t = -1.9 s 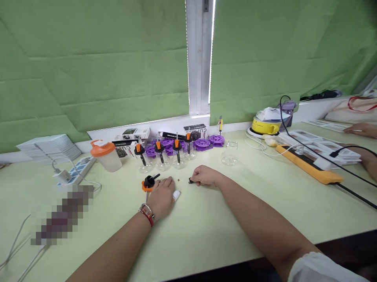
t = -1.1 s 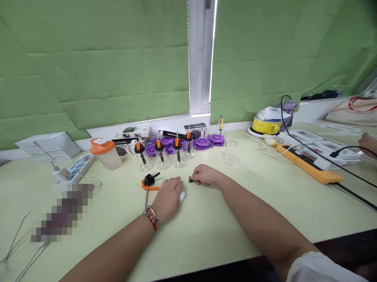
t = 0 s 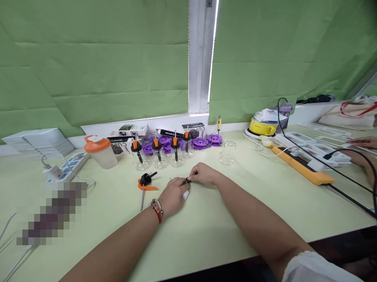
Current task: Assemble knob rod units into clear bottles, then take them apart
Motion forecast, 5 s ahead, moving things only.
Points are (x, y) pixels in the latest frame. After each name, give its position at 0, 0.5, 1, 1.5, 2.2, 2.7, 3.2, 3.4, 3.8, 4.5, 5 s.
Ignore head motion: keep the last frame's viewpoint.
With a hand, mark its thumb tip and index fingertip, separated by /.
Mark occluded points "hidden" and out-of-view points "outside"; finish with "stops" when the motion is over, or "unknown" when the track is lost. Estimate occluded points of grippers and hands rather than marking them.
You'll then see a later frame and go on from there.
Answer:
black plastic tube: (188, 181) (191, 177) (193, 173) (191, 177) (197, 175) stops
small metal spring: (184, 183) (187, 181) (186, 180) (185, 173) (193, 165) (195, 165) (196, 165) (196, 164) hidden hidden (196, 172)
left hand: (185, 191)/(193, 189) (184, 191)/(190, 192) (182, 191)/(189, 191) (183, 192)/(188, 186) (195, 192)/(195, 185) (195, 191)/(195, 184) (195, 191)/(195, 184) (194, 192)/(195, 184) (195, 192)/(196, 183) (190, 188)/(191, 177) (147, 185)/(143, 182)
right hand: (189, 179)/(190, 180) (193, 176)/(193, 175) (189, 180)/(186, 175) (188, 174)/(184, 172) (192, 169)/(188, 167) (194, 170)/(192, 167) (193, 168)/(192, 164) (195, 167)/(192, 165) (196, 170)/(192, 169) (195, 169)/(193, 169) (194, 164)/(193, 167)

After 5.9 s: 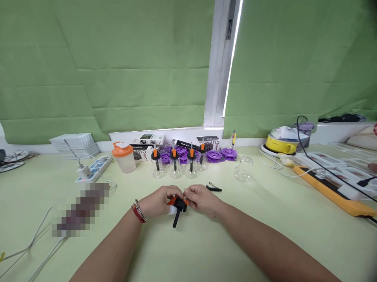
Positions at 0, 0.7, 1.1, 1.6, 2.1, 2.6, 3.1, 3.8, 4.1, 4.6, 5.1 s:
black cap with metal spout: (180, 204) (155, 182) (165, 182) (176, 171) (158, 168) (136, 183) stops
orange lever handle: (173, 201) (151, 195) (160, 199) (158, 198) (160, 190) stops
clear glass bottle: (158, 169) (158, 169) (158, 169) (158, 169) (158, 169) (158, 169) (158, 169) (168, 188) (175, 201) (173, 229) (165, 225)
black spout cap with orange lever: (156, 156) (156, 156) (156, 156) (156, 156) (156, 156) (156, 156) (156, 156) (155, 152) (167, 170) (177, 194) (170, 194)
black plastic tube: (158, 167) (158, 167) (158, 167) (158, 167) (158, 167) (158, 167) (158, 167) (166, 183) (172, 195) (174, 223) (166, 220)
left hand: (179, 209)/(185, 204) (159, 189)/(159, 175) (168, 189)/(168, 180) (161, 187)/(161, 185) (156, 180)/(159, 170) (136, 191)/(134, 188) (136, 190)/(132, 187) (158, 157)/(155, 145) (166, 172)/(169, 160) (177, 192)/(182, 187) (175, 187)/(178, 186)
right hand: (182, 194)/(185, 199) (171, 200)/(175, 203) (173, 184)/(173, 189) (184, 174)/(182, 178) (176, 174)/(175, 173) (197, 173)/(196, 175) (211, 177)/(209, 179) (212, 178)/(209, 179) (208, 176)/(205, 186) (199, 183)/(203, 195) (194, 188)/(197, 190)

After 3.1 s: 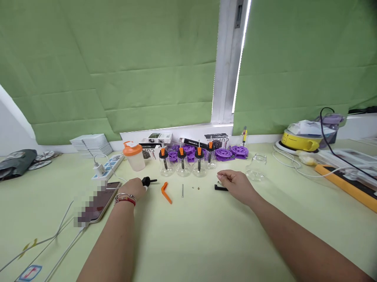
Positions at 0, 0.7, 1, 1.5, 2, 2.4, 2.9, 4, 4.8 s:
clear glass bottle: (166, 168) (176, 186) (183, 200) (182, 226) (174, 222) (173, 220) (172, 221) (150, 215) (166, 205)
black spout cap with orange lever: (163, 154) (163, 151) (174, 168) (185, 193) (178, 192) (177, 190) (176, 191) (165, 190) (160, 180)
black plastic tube: (166, 164) (174, 181) (179, 193) (182, 221) (174, 217) (173, 216) (173, 216) (157, 204) (165, 200)
left hand: (145, 187)/(142, 185) (165, 156)/(163, 144) (173, 171)/(175, 159) (184, 191)/(189, 186) (182, 186)/(185, 185) (181, 184)/(184, 185) (180, 184)/(184, 185) (167, 179)/(174, 184) (159, 173)/(166, 174)
right hand: (219, 176)/(217, 178) (220, 177)/(218, 178) (216, 175)/(213, 186) (207, 182)/(211, 194) (202, 187)/(205, 189) (203, 184)/(206, 190) (202, 185)/(204, 188) (204, 182)/(199, 185) (201, 189)/(199, 190)

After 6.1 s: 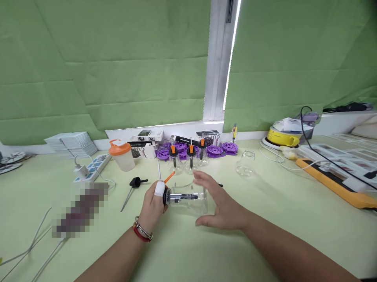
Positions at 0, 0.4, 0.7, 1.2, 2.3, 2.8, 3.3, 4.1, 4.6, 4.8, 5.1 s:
clear glass bottle: (191, 199) (190, 200) (196, 202) (253, 177) (251, 176) stops
black spout cap with orange lever: (166, 196) (166, 197) (167, 201) (162, 191) (180, 196) (180, 197) (178, 198) stops
black plastic tube: (188, 197) (187, 198) (190, 200) (182, 186) (200, 191) (197, 197) (192, 196) stops
left hand: (164, 182)/(168, 193) (165, 181)/(167, 195) (169, 182)/(169, 198) (162, 181)/(164, 187) (177, 202)/(172, 182) (187, 201)/(187, 200) (184, 201)/(181, 207) (183, 200)/(181, 206) stops
right hand: (199, 215)/(192, 182) (198, 214)/(187, 194) (205, 217)/(196, 228) (247, 184)/(258, 174) (195, 195)/(191, 194) (194, 199)/(194, 191) (189, 199)/(188, 190) (189, 198)/(191, 194) stops

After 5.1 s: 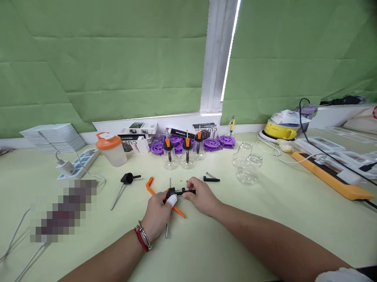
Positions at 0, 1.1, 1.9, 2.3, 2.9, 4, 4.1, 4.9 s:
black spout cap with orange lever: (171, 194) (178, 201) hidden hidden hidden hidden hidden hidden
black plastic tube: (189, 191) (217, 186) (217, 187) (215, 186) hidden (214, 186) stops
small metal spring: hidden (205, 188) (205, 190) (202, 190) stops
left hand: (178, 195)/(175, 202) (183, 207)/(176, 195) (209, 208)/(204, 204) (206, 207)/(201, 204) (203, 212)/(198, 208) stops
right hand: (185, 194)/(188, 190) (213, 186)/(210, 187) (212, 188)/(209, 188) (211, 188)/(208, 187) (195, 177)/(195, 181) (196, 173)/(195, 175) (203, 166)/(201, 168) (210, 176)/(207, 178)

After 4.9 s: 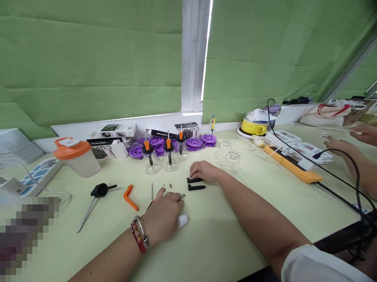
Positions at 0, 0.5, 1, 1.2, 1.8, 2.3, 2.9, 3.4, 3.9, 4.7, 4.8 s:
black spout cap with orange lever: hidden hidden hidden hidden (153, 212) (158, 213) (151, 216) (153, 206) (159, 218) (150, 233) (147, 227)
small metal spring: (182, 197) (182, 197) (181, 190) (183, 186) (194, 174) (196, 177) stops
thin metal pin: hidden hidden hidden hidden hidden hidden hidden (158, 210) (162, 205) (147, 191) (145, 190)
left hand: (186, 216)/(183, 214) (186, 217)/(182, 215) (187, 208)/(191, 197) (186, 204)/(191, 192) (152, 214)/(148, 212) (151, 224)/(159, 209) (140, 227)/(152, 216) (151, 215)/(152, 207) (158, 227)/(165, 221) (147, 247)/(157, 235) (146, 238)/(154, 226)
right hand: (193, 177)/(190, 179) (194, 175)/(189, 176) (187, 188)/(182, 188) (188, 185)/(182, 185) (201, 176)/(199, 177) (199, 174)/(198, 175) (174, 204)/(175, 211) (159, 215)/(158, 193) (159, 206)/(165, 208) (147, 202)/(152, 204) (147, 199)/(151, 204)

